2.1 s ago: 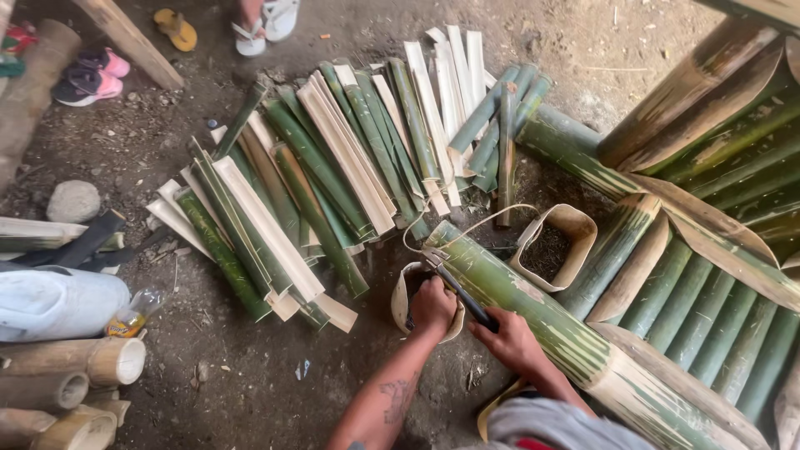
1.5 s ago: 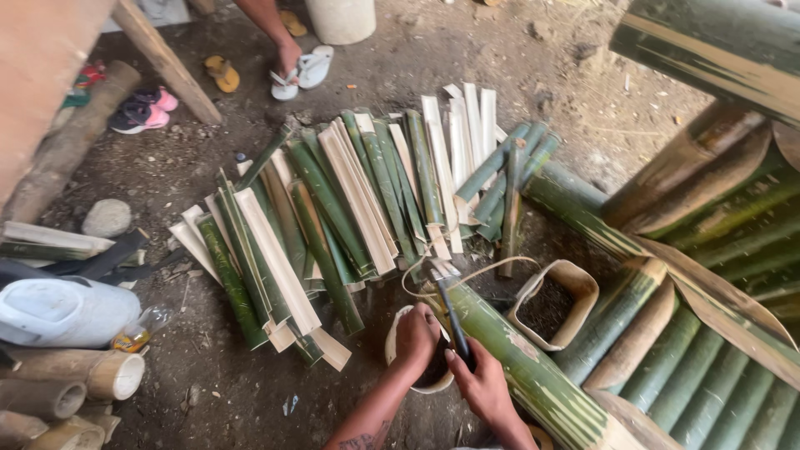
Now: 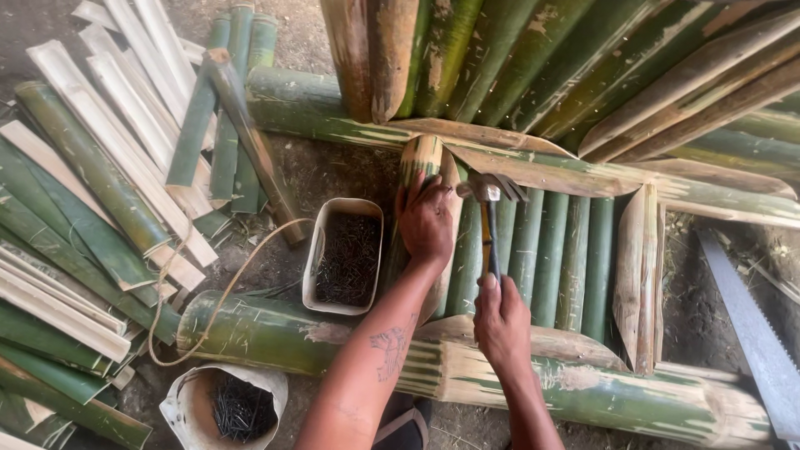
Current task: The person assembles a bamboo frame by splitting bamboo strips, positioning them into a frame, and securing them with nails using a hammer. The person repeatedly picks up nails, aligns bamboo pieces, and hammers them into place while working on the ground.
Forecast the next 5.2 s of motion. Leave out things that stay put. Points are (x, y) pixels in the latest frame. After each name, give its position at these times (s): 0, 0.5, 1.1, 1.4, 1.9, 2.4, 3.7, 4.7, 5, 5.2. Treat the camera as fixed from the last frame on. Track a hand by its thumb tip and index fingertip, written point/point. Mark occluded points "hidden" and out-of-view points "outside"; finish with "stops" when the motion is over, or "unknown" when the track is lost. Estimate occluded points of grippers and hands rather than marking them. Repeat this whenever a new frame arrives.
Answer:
claw hammer with yellow and black handle: (489, 235) (521, 233) (500, 258) (496, 256) (490, 258) (511, 245) (476, 222) (499, 211) (496, 223) (418, 274)
left hand: (442, 193)/(451, 189) (444, 194)/(450, 189) (459, 237)/(441, 198) (461, 240)/(443, 205) (454, 244)/(435, 209) (452, 240)/(436, 207) (457, 239)/(441, 205) (458, 239)/(442, 206) (461, 238)/(446, 205) (363, 276)/(362, 256)
right hand: (492, 279)/(479, 291) (503, 279)/(492, 290) (499, 287)/(487, 306) (500, 284)/(486, 303) (498, 277)/(479, 295) (503, 292)/(485, 305) (487, 261)/(489, 275) (493, 257)/(495, 265) (494, 267)/(489, 283) (431, 322)/(436, 337)

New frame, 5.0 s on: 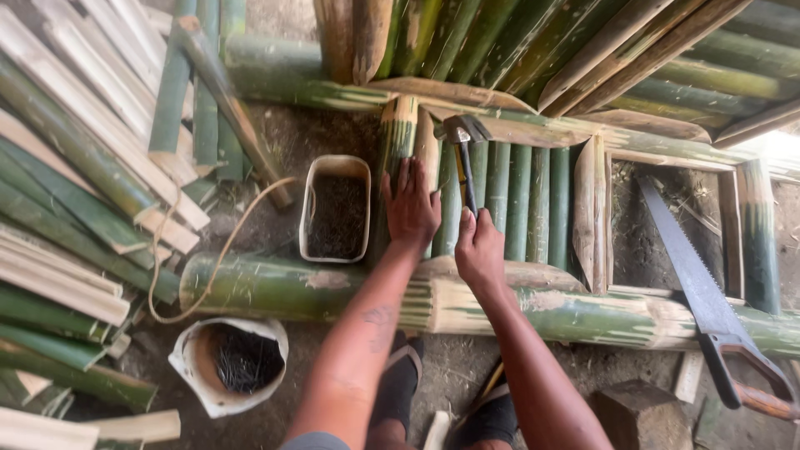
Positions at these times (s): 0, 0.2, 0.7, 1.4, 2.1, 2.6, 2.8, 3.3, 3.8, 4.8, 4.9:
claw hammer with yellow and black handle: (465, 172) (400, 220) (291, 320) (282, 329) (331, 309) (400, 279) (444, 266) (449, 277) (458, 265) (440, 260) (467, 267)
left hand: (434, 191)/(420, 162) (349, 227)/(348, 208) (277, 332)/(282, 328) (258, 324)/(261, 322) (249, 314)/(238, 302) (326, 273)/(324, 265) (392, 247)/(387, 221) (409, 231)/(409, 228) (401, 230)/(408, 233) (399, 267)/(396, 248) (378, 248)/(377, 230)
right hand: (466, 211)/(462, 227) (415, 259)/(420, 275) (317, 345)/(334, 346) (310, 353)/(328, 355) (351, 340)/(366, 353) (411, 314)/(416, 322) (445, 301)/(452, 313) (453, 311)/(446, 328) (456, 310)/(450, 319) (443, 306)/(441, 315) (456, 307)/(446, 313)

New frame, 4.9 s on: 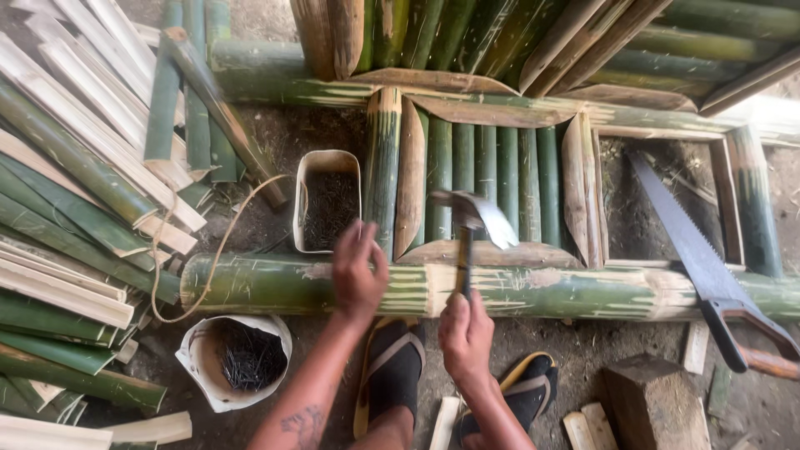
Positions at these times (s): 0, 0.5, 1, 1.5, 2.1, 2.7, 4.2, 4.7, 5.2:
claw hammer with yellow and black handle: (465, 254) (433, 264) (427, 269) (459, 244) (480, 209) (459, 202) (241, 323) (212, 377) (275, 333)
rectangular plastic nail container with wire handle: (328, 201) (328, 201) (328, 201) (328, 201) (328, 201) (328, 201) (103, 358) (204, 414) (168, 444)
left hand: (375, 242)/(372, 224) (342, 220)/(343, 214) (360, 195)/(357, 195) (408, 183)/(408, 180) (427, 187)/(426, 184) (427, 215)/(409, 153) (95, 401)/(93, 400) (203, 445)/(206, 441) (250, 333)/(242, 316)
right hand: (456, 295)/(447, 302) (443, 300)/(445, 304) (437, 302)/(444, 307) (459, 277)/(454, 296) (469, 246)/(454, 261) (454, 243)/(441, 259) (282, 338)/(303, 325) (257, 382)/(275, 362) (314, 347)/(335, 330)

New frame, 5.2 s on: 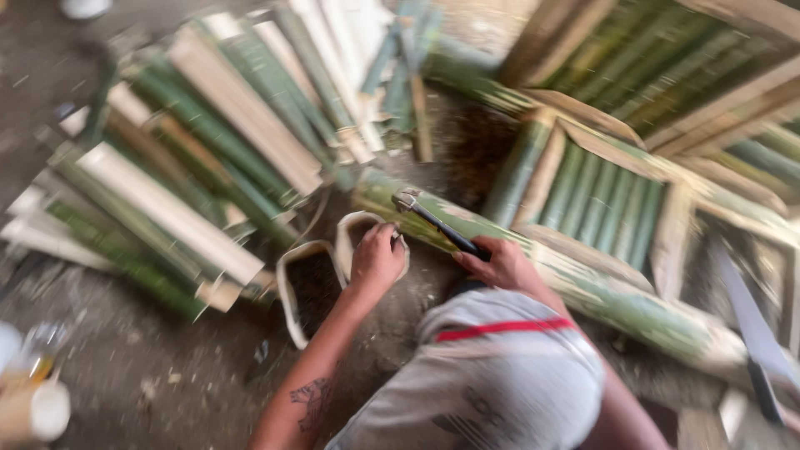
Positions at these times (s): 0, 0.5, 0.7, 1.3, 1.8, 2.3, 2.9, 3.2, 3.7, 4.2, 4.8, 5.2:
claw hammer with yellow and black handle: (444, 229) (622, 312) (603, 365) (586, 370) stops
handful of nails: (396, 238) (573, 254) (583, 245) (612, 220) (451, 140) (429, 166) (437, 180) (434, 189) (424, 198) (425, 195) (436, 195) (455, 199)
left hand: (399, 236)/(395, 223) (576, 258)/(576, 257) (612, 304)/(609, 305) (612, 215)/(613, 213) (446, 131)/(456, 131) (425, 159)/(440, 151) (424, 175)/(440, 164) (417, 178)/(436, 171) (403, 193)/(414, 180) (407, 195)/(418, 182) (418, 194)/(430, 184) (440, 189)/(452, 172)
right hand: (456, 255)/(466, 255) (656, 339)/(667, 345) (643, 389)/(652, 394) (602, 242)/(600, 237) (462, 164)/(448, 140) (445, 181)/(429, 160) (453, 194)/(439, 165) (453, 190)/(438, 165) (450, 204)/(439, 197) (449, 202)/(437, 189) (454, 196)/(444, 180) (472, 190)/(455, 180)

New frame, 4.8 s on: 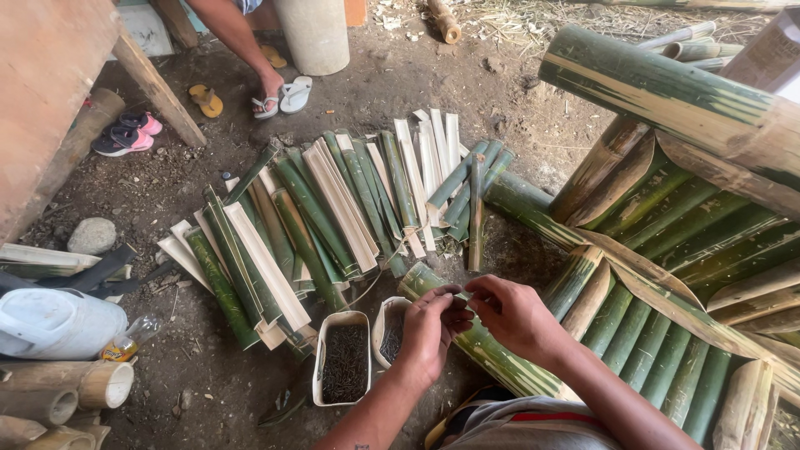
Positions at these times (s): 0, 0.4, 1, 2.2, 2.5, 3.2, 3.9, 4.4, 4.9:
handful of nails: (460, 300) (477, 309) (609, 345) outside outside hidden hidden hidden hidden
brownish bamboo strip: (476, 212) (476, 212) (476, 212) (476, 212) (476, 212) (476, 212) (476, 212) (476, 207) (428, 190)
green bamboo strip: (456, 176) (456, 176) (456, 176) (456, 176) (456, 176) (456, 176) (456, 176) (457, 171) (404, 186)
left hand: (447, 296)/(460, 290) (466, 296)/(480, 284) (600, 335)/(618, 330) outside outside (594, 400)/(593, 403) (469, 213)/(456, 197) (455, 225)/(437, 202) (413, 245)/(414, 249)
right hand: (474, 304)/(469, 289) (492, 304)/(480, 291) (621, 347)/(604, 339) outside outside (660, 438)/(664, 416) (480, 253)/(492, 244) (464, 256)/(474, 253) (436, 234)/(439, 227)

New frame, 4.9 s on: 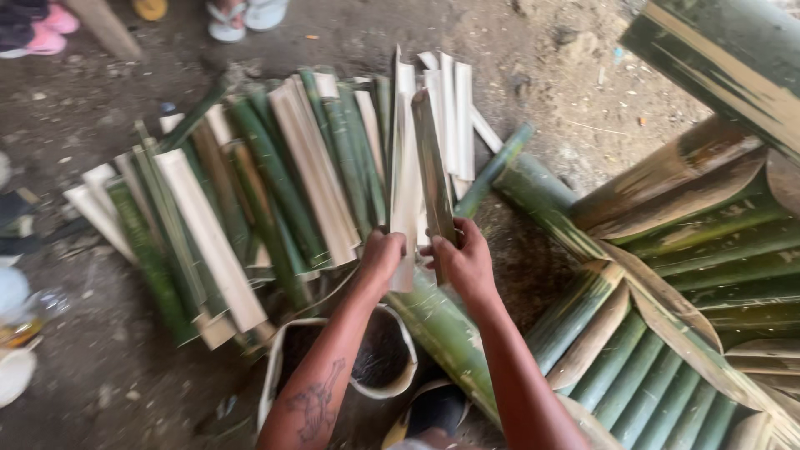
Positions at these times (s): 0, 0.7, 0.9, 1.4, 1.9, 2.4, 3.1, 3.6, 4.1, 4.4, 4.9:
brownish bamboo strip: (432, 175) (276, 177) (272, 183) (272, 183) (272, 183) (272, 183) hidden hidden hidden hidden hidden
green bamboo strip: (400, 162) (208, 175) (245, 186) (245, 186) (245, 186) (245, 186) (245, 186) hidden hidden hidden hidden
green bamboo strip: (494, 172) (494, 172) (494, 172) (495, 182) (421, 179) (414, 185) (298, 206) (251, 210) stops
bunch of olive-green and pale bamboo strips: (395, 150) (395, 150) (395, 150) (393, 140) (405, 154) (398, 159) (268, 167) (207, 193) stops
bunch of green bamboo strips: (351, 156) (351, 156) (351, 156) (351, 156) (351, 156) (351, 156) (351, 156) (351, 156) (354, 154) (368, 163) (391, 163)
left hand: (402, 240)/(402, 243) (257, 253)/(227, 251) (299, 231)/(270, 216) (412, 187)/(374, 164) (421, 170)/(384, 157) (412, 159)/(391, 172) (289, 184)/(273, 186) (305, 186)/(276, 171) (382, 191)/(342, 168) (386, 184)/(359, 182) (402, 162)/(376, 182)
right hand: (435, 236)/(439, 224) (302, 247)/(315, 227) (349, 225)/(363, 210) (463, 216)/(475, 212) (443, 165)/(485, 160) (425, 187)/(429, 216) (299, 212)/(327, 191) (368, 207)/(373, 197) (405, 190)/(424, 206) (402, 166)/(430, 191) (415, 176)/(413, 193)

